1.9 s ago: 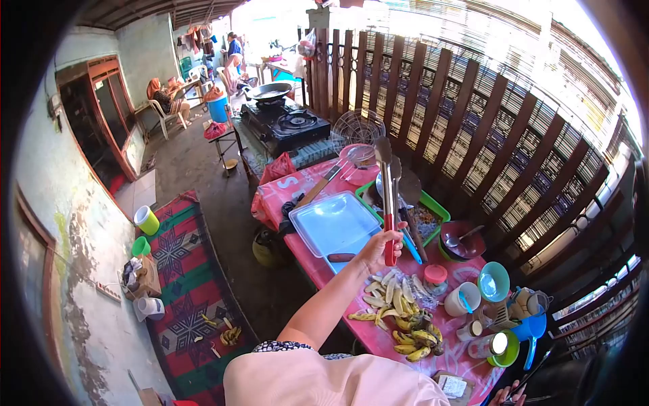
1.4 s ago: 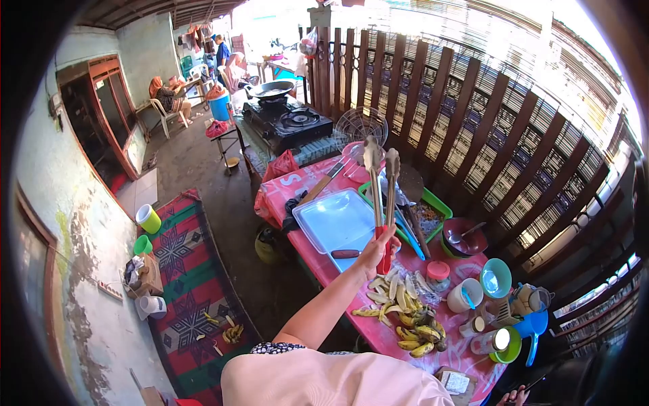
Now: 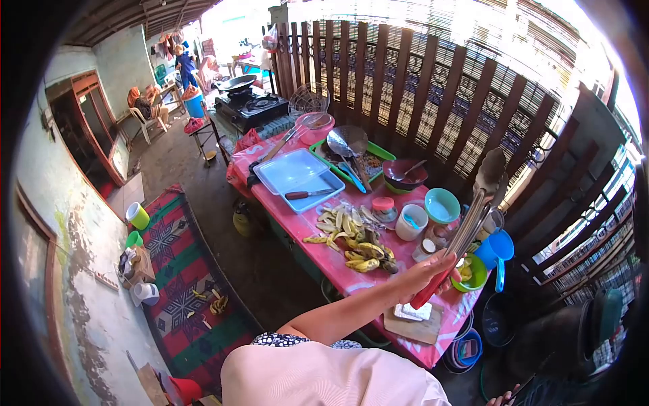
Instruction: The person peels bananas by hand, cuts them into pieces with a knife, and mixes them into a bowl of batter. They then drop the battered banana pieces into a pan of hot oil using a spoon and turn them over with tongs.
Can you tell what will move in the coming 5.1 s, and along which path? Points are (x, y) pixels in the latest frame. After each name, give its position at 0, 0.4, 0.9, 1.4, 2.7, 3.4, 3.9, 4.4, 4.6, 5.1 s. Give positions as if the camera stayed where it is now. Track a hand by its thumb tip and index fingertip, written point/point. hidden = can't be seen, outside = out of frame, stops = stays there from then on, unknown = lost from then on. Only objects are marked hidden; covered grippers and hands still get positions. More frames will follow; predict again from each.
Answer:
red-handled metal tongs: (464, 231) (485, 245) (569, 305) hidden hidden hidden hidden hidden hidden hidden
black tongs: (519, 390) (533, 396) hidden hidden hidden hidden hidden hidden hidden hidden
left hand: (450, 251)/(461, 258) (475, 260)/(481, 277) (563, 306)/(559, 315) (567, 405)/(565, 403) unknown

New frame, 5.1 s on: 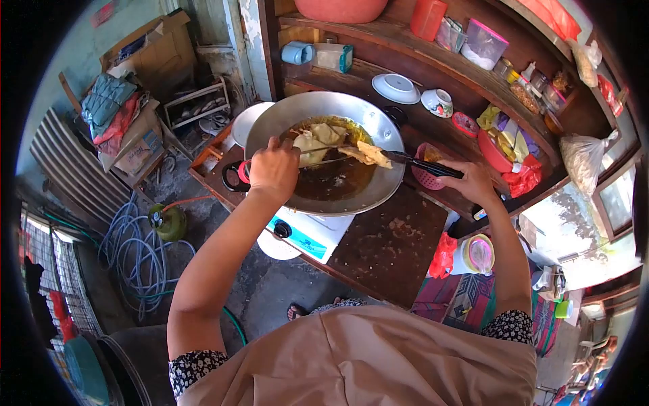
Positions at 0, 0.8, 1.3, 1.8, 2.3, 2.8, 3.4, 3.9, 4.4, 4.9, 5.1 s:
red-handled metal tongs: (296, 160) (268, 183) (250, 197) (211, 179) (241, 149) (237, 146) (232, 151) (236, 158) (234, 167) (229, 175) (231, 177)
black tongs: (421, 163) (428, 154) (421, 170) (336, 149) (331, 137) (343, 128) (366, 117) (406, 146) (355, 163) (340, 160) (333, 160)
battered banana fritter: (373, 155) (386, 150) (336, 177) stops
battered banana fritter: (310, 150) (325, 175) (305, 189) (243, 139) stops
battered banana fritter: hidden (296, 150) (296, 150) (296, 150) (292, 135) (299, 134) (322, 112) (348, 142) (302, 148) stops
battered banana fritter: hidden (328, 143) (328, 143) (328, 143) (314, 152) (303, 158) (254, 156) stops
left hand: (291, 166)/(290, 159) (254, 189)/(255, 186) (244, 200)/(243, 192) (207, 196)/(201, 169) (230, 154)/(231, 146) (237, 158)/(227, 139) (229, 165)/(214, 147) (234, 172)/(220, 149) (231, 185)/(220, 158) (228, 194)/(218, 168) (230, 195)/(220, 165)
right hand: (440, 181)/(441, 164) (444, 174)/(446, 163) (439, 187)/(436, 158) (350, 164)/(346, 140) (349, 150)/(349, 133) (358, 141)/(362, 125) (388, 131)/(388, 112) (430, 158)/(423, 138) (376, 180)/(373, 151) (358, 177)/(357, 151) (348, 174)/(347, 149)

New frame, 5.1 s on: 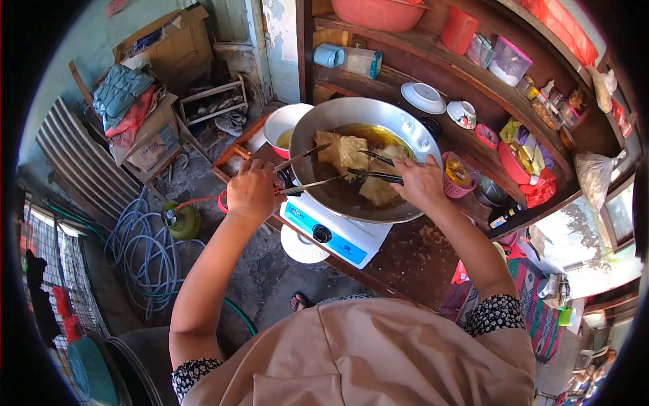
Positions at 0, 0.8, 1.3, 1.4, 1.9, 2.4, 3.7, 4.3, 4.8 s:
red-handled metal tongs: (282, 180) (303, 163) (298, 167) (295, 167) (289, 163) (261, 161) (295, 160) (281, 163) (280, 164)
black tongs: (383, 168) (399, 149) (419, 134) (421, 135) (395, 158) (390, 125) (426, 182) (451, 170) (409, 190)
battered banana fritter: (390, 158) (390, 158) (390, 158) (390, 158) (390, 158) (390, 158) (390, 158) (406, 175) (385, 176)
battered banana fritter: (353, 162) (359, 141) (386, 124) (388, 127) (379, 139) stops
battered banana fritter: (352, 150) (352, 150) (357, 156) (356, 156) (351, 154) (359, 116) (352, 138) stops
left hand: (280, 199)/(270, 167) (298, 176)/(296, 159) (286, 171)/(287, 165) (282, 173)/(285, 165) (276, 171)/(277, 159) (257, 174)/(251, 153) (282, 178)/(277, 151) (275, 181)/(267, 150) (275, 181)/(269, 151)
right hand: (397, 183)/(397, 159) (410, 162)/(417, 149) (434, 148)/(437, 146) (433, 149)/(436, 146) (408, 173)/(404, 150) (404, 139)/(409, 127) (439, 202)/(441, 174) (462, 186)/(469, 174) (426, 207)/(422, 183)

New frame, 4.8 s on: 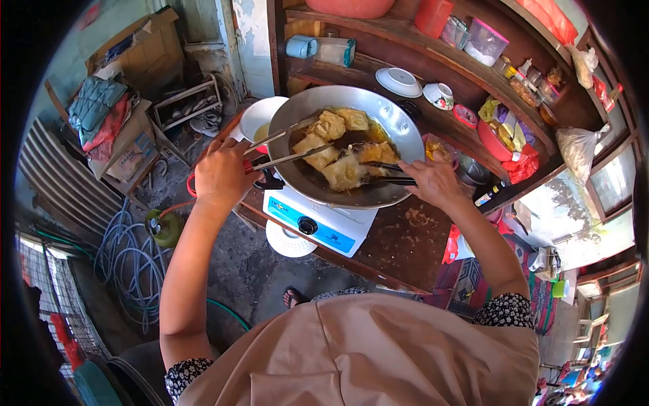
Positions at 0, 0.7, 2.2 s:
red-handled metal tongs: (260, 158) (253, 158) (247, 151)
black tongs: (391, 174) (404, 170) (368, 171)
battered banana fritter: (344, 173) (355, 172) (328, 177)
left hand: (255, 176)/(247, 146) (248, 175)/(239, 149) (244, 167)/(232, 141)
right hand: (410, 189)/(404, 166) (422, 179)/(426, 173) (382, 191)/(383, 167)

